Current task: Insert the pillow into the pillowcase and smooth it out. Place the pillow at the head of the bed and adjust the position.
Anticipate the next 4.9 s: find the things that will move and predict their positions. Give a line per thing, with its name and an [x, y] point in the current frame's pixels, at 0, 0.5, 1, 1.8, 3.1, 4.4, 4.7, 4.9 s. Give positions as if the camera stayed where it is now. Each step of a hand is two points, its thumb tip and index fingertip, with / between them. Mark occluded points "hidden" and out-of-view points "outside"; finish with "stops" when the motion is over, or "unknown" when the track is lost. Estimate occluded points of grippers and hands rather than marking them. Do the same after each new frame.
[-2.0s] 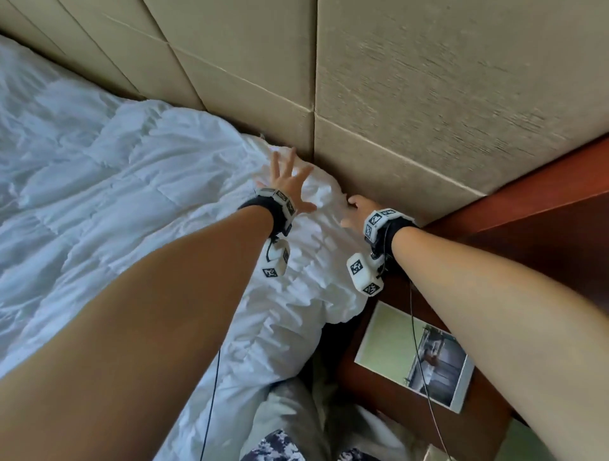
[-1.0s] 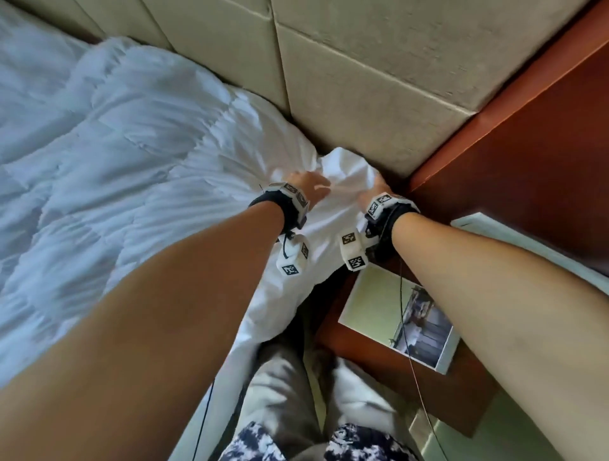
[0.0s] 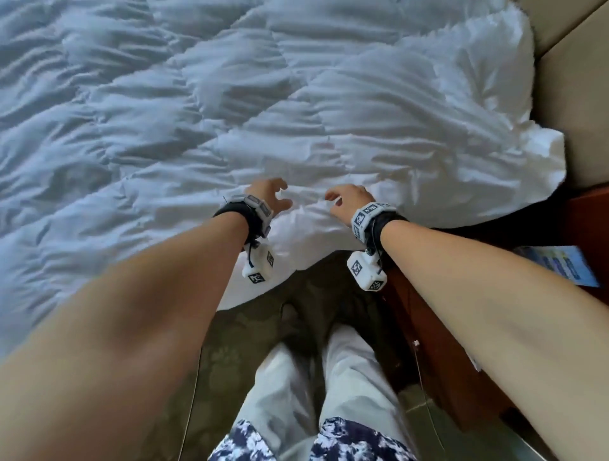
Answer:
white quilted duvet: [219, 105] [214, 185] [194, 187] outside stops
left hand: [294, 200]/[288, 185] [245, 267]/[242, 236] [232, 276]/[234, 277] [48, 327]/outside unknown
right hand: [337, 206]/[327, 196] [303, 247]/[285, 218] [303, 259]/[302, 257] [158, 289]/[125, 207] outside outside outside outside

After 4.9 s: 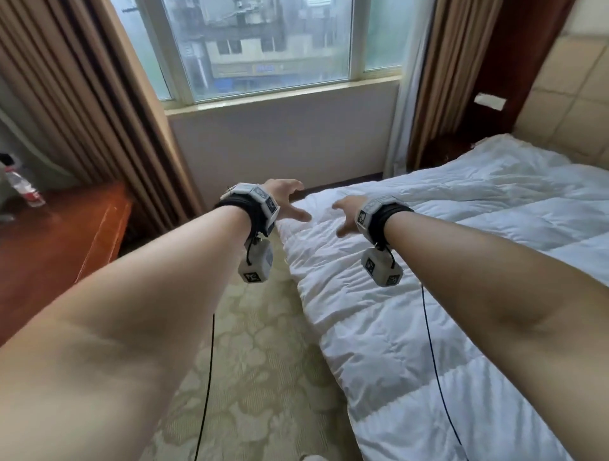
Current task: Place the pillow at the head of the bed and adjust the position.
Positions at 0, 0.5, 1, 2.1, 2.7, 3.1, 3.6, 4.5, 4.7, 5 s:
white quilted duvet: [466, 323] [466, 323] [466, 323] [466, 323] [466, 323] [466, 323] [445, 225] [465, 228] stops
left hand: [309, 218]/[299, 186] [263, 152]/[262, 136] [275, 120]/[281, 112] [353, 96]/[364, 93] [396, 115]/[407, 116] [418, 134]/[427, 138] [427, 168]/[437, 173] [430, 153]/[435, 158] [437, 150]/[443, 155] [457, 153]/[466, 157]
right hand: [337, 234]/[335, 203] [293, 163]/[296, 146] [291, 136]/[303, 128] [360, 114]/[372, 113] [394, 133]/[404, 136] [407, 150]/[413, 157] [406, 177]/[418, 185] [413, 159]/[415, 165] [422, 156]/[425, 162] [442, 159]/[449, 165]

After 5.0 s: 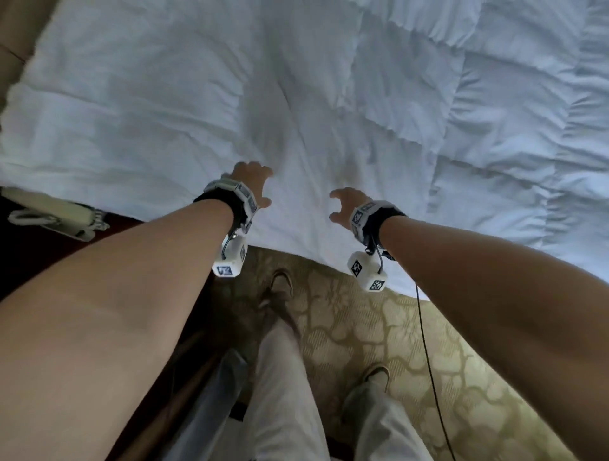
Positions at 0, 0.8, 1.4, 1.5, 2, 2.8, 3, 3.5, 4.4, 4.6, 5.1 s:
white quilted duvet: [371, 105] [371, 105] [371, 105] [371, 105] [371, 105] [371, 105] [371, 105] outside outside outside outside
left hand: [270, 197]/[270, 169] [248, 197]/[255, 177] [456, 250]/[457, 219] [513, 276]/[513, 241] outside outside outside outside outside outside outside
right hand: [331, 212]/[332, 190] [297, 210]/[293, 189] [489, 290]/[485, 264] [540, 314]/[533, 284] outside outside outside outside outside outside outside

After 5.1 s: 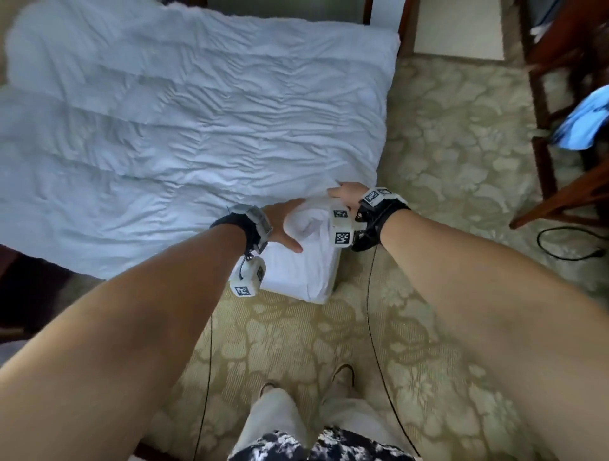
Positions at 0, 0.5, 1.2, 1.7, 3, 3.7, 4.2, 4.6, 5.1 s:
white quilted duvet: [190, 124] [196, 79] [243, 41] [290, 8] [309, 73] [306, 101] [311, 90] [316, 84] [102, 76]
left hand: [303, 244]/[300, 200] [288, 123]/[294, 125] [310, 80]/[307, 84] [358, 43]/[358, 47] [332, 122]/[324, 127] [335, 154]/[323, 168] [340, 146]/[339, 151] [367, 137]/[346, 140] [362, 88]/[340, 98]
right hand: [326, 189]/[330, 187] [311, 122]/[317, 114] [368, 66]/[369, 75] [402, 49]/[402, 53] [355, 94]/[353, 97] [343, 111]/[345, 100] [360, 94]/[362, 93] [366, 84]/[365, 83] [362, 76]/[349, 79]

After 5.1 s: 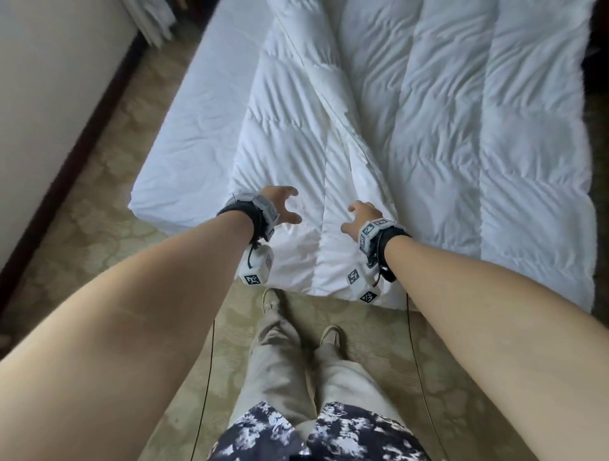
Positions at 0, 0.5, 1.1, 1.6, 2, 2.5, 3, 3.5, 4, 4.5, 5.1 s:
white quilted duvet: [409, 124] [409, 124] [409, 124] [409, 124] [409, 124] [409, 124] [409, 124] [409, 124] [409, 124] outside outside
left hand: [302, 220]/[295, 193] [95, 104]/[81, 64] outside outside outside outside outside outside outside outside outside
right hand: [346, 228]/[353, 213] [172, 121]/[181, 93] outside outside outside outside outside outside outside outside outside

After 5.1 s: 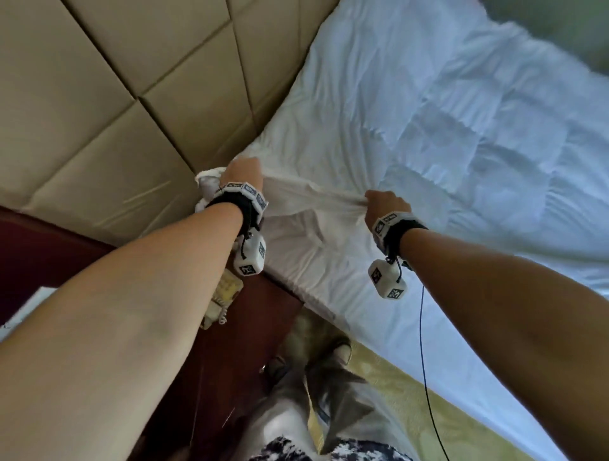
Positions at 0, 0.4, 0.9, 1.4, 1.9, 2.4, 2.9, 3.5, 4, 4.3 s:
white quilted duvet: [457, 162] [593, 106] outside [488, 14] [487, 25] [487, 25] [430, 45] [424, 1] [441, 22] [480, 56]
left hand: [247, 173]/[250, 175] [327, 81]/[324, 65] outside [372, 8]/[370, 4] [371, 38]/[371, 27] [361, 32]/[353, 23] [353, 41]/[345, 45] outside [360, 13]/[347, 0] [395, 28]/[387, 16]
right hand: [374, 211]/[367, 206] [465, 114]/[457, 107] [515, 45]/[504, 44] [451, 25]/[447, 24] [425, 62]/[423, 57] [414, 62]/[412, 56] [393, 63]/[396, 62] outside [391, 31]/[400, 17] [414, 50]/[424, 40]

